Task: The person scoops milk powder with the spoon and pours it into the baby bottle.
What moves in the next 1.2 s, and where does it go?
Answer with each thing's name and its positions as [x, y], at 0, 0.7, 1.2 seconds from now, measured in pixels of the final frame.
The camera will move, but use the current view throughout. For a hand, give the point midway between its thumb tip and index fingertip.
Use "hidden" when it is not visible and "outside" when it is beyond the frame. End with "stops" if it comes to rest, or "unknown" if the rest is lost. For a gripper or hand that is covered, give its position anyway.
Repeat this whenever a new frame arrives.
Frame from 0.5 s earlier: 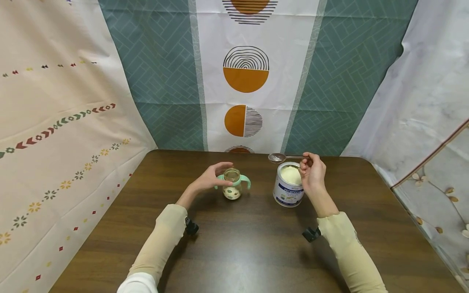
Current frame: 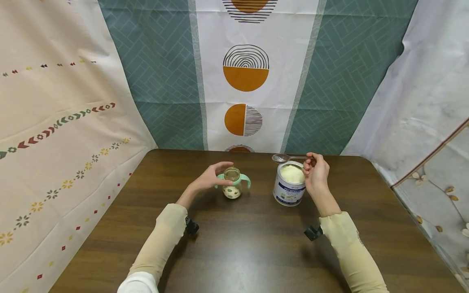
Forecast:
metal spoon: [289, 158] [297, 163] [300, 169]
right hand: [309, 154] [316, 159] [317, 162]

